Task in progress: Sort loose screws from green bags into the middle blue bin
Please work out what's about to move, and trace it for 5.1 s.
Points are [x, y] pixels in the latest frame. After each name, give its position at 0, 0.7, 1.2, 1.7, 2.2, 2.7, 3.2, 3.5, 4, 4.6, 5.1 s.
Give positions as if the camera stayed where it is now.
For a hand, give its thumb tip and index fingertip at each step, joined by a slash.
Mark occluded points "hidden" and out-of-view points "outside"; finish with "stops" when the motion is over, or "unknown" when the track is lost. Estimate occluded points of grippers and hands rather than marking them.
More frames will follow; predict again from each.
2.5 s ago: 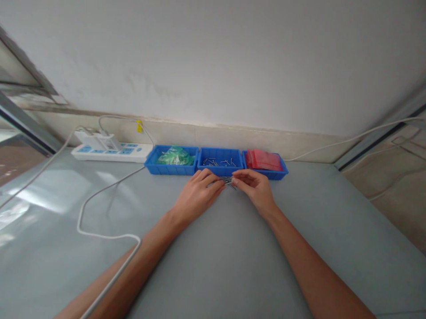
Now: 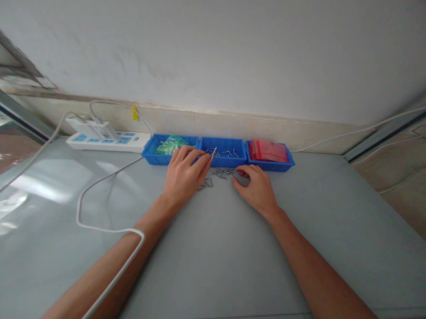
small silver screw: hidden [237, 171] [238, 167] [230, 173] [215, 151] hidden hidden hidden hidden hidden hidden
left hand: [210, 161]/[213, 159] [215, 168]/[219, 163] [223, 177]/[229, 170] [227, 181]/[228, 178] [211, 158]/[212, 156] [218, 171]/[223, 167] [221, 176]/[225, 173] [221, 175]/[225, 172] [223, 176]/[228, 168] [223, 174]/[222, 174] [209, 159]/[208, 156]
right hand: [236, 178]/[234, 172] [241, 172]/[236, 171] [240, 167]/[246, 164] [231, 175]/[237, 170] [237, 173]/[235, 171] [236, 177]/[229, 176] [237, 176]/[230, 175] [237, 175]/[228, 173] [240, 166]/[238, 160] [237, 169]/[235, 161] [235, 176]/[230, 176]

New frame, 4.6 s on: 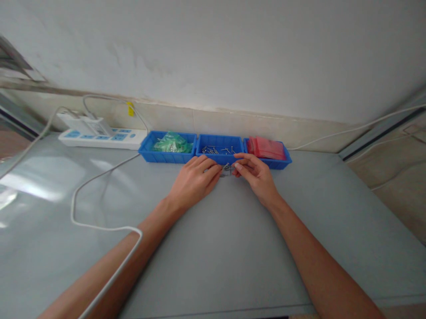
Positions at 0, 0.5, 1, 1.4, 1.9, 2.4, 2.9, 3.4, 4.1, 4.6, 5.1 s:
small silver screw: hidden hidden [232, 167] [233, 163] [225, 175] hidden hidden hidden hidden hidden hidden
small silver screw: hidden hidden hidden hidden hidden hidden [234, 169] [230, 168] [211, 155] hidden hidden
left hand: [221, 171]/[220, 172] [207, 156]/[206, 154] [216, 166]/[217, 164] [217, 169]/[221, 161] [220, 176]/[222, 175] [202, 152]/[204, 146] [211, 167]/[215, 163] [222, 177]/[224, 168] [209, 160]/[209, 160] [207, 162]/[211, 155] [217, 174]/[224, 166]
right hand: [235, 166]/[233, 158] [233, 174]/[228, 174] [236, 171]/[228, 164] [234, 167]/[237, 158] [226, 181]/[235, 167] [236, 173]/[233, 172] [237, 172]/[229, 169] [231, 169]/[236, 163] [233, 172]/[230, 169] [228, 178]/[223, 179] [232, 173]/[231, 169]

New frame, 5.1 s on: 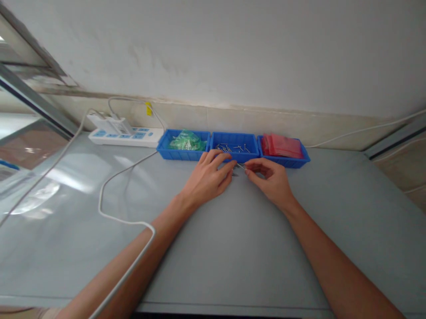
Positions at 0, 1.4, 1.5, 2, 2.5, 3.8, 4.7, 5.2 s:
left hand: [231, 172]/[238, 164] [223, 152]/[224, 146] [222, 153]/[224, 147] [220, 164]/[223, 163] [226, 174]/[228, 174] [241, 176]/[237, 169] [232, 147]/[226, 148] [243, 143]/[234, 141]
right hand: [246, 171]/[245, 167] [231, 188]/[221, 181] [223, 194]/[212, 186] [233, 180]/[225, 176] [247, 169]/[238, 166] [246, 165]/[249, 154] [253, 160]/[250, 153] [252, 162]/[244, 159]

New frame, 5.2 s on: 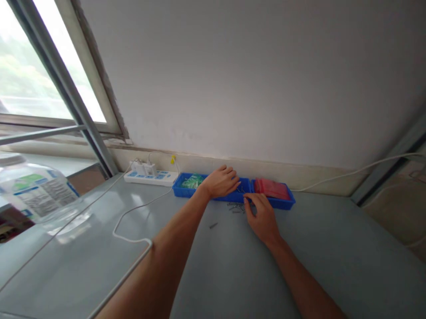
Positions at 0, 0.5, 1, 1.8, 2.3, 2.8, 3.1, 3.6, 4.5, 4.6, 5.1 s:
small silver screw: [214, 226] [214, 226] [214, 226] [214, 226] [214, 226] [214, 226] [214, 226] [214, 226] [224, 206] [225, 204] [230, 195]
small silver screw: hidden hidden hidden hidden hidden hidden hidden hidden hidden [248, 198] [238, 177]
left hand: [240, 185]/[234, 183] [232, 178]/[229, 178] [235, 187]/[231, 191] [235, 204]/[236, 208] [228, 187]/[227, 190] [234, 193]/[237, 195] [233, 199]/[236, 203] [222, 207]/[222, 209] [216, 216]/[217, 218] [221, 210]/[222, 212] [221, 197]/[225, 199]
right hand: [247, 201]/[241, 198] [246, 207]/[242, 206] [243, 210]/[238, 206] [242, 198]/[256, 195] [257, 189]/[257, 192] [258, 184]/[259, 182] [251, 197]/[254, 200] [248, 211]/[247, 207] [253, 207]/[251, 207] [250, 201]/[248, 200] [237, 178]/[239, 177]

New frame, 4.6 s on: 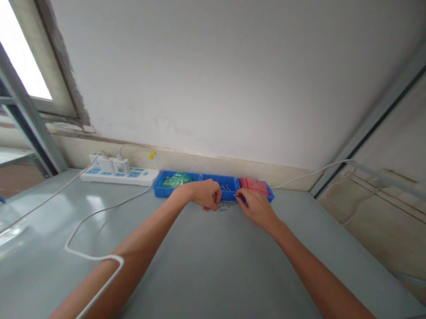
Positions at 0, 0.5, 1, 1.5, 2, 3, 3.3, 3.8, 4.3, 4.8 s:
small silver screw: [214, 202] [219, 193] [213, 188] [220, 181] [215, 187] hidden hidden hidden hidden hidden
small silver screw: [236, 196] [228, 175] [227, 179] [223, 179] [224, 181] hidden hidden hidden hidden hidden
left hand: [210, 209]/[212, 210] [210, 196]/[213, 198] [210, 193]/[210, 189] [222, 186]/[218, 182] [214, 189]/[210, 192] [214, 208]/[213, 211] [214, 208]/[213, 211] [218, 207]/[222, 211] [219, 208]/[221, 213] [223, 197]/[221, 201]
right hand: [238, 198]/[235, 198] [228, 176]/[228, 175] [226, 178]/[228, 179] [222, 181]/[221, 181] [226, 180]/[227, 179] [242, 208]/[234, 209] [237, 210]/[235, 213] [232, 184]/[234, 185] [235, 181]/[236, 183] [238, 187]/[239, 192]

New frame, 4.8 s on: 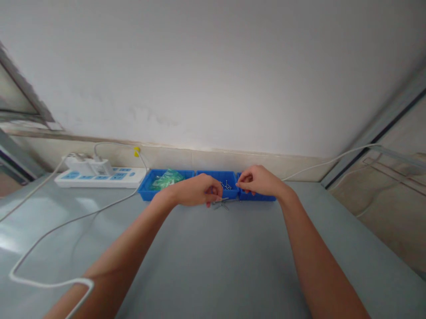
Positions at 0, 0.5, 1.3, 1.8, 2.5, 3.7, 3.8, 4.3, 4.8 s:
small silver screw: [223, 199] [211, 172] [208, 186] hidden hidden hidden hidden hidden hidden
small silver screw: hidden hidden hidden [227, 199] [235, 175] hidden hidden hidden hidden
small silver screw: hidden hidden hidden [215, 214] hidden [213, 183] [212, 180] hidden hidden
left hand: [220, 201]/[219, 204] [213, 176]/[208, 178] [211, 186]/[209, 188] [207, 206]/[210, 213] [208, 214]/[208, 221] [208, 187]/[208, 191] [208, 184]/[207, 186] [205, 176]/[206, 177] [206, 179]/[207, 180]
right hand: [238, 186]/[240, 191] [241, 207]/[240, 210] [231, 211]/[228, 214] [234, 203]/[233, 205] [235, 181]/[238, 183] unknown

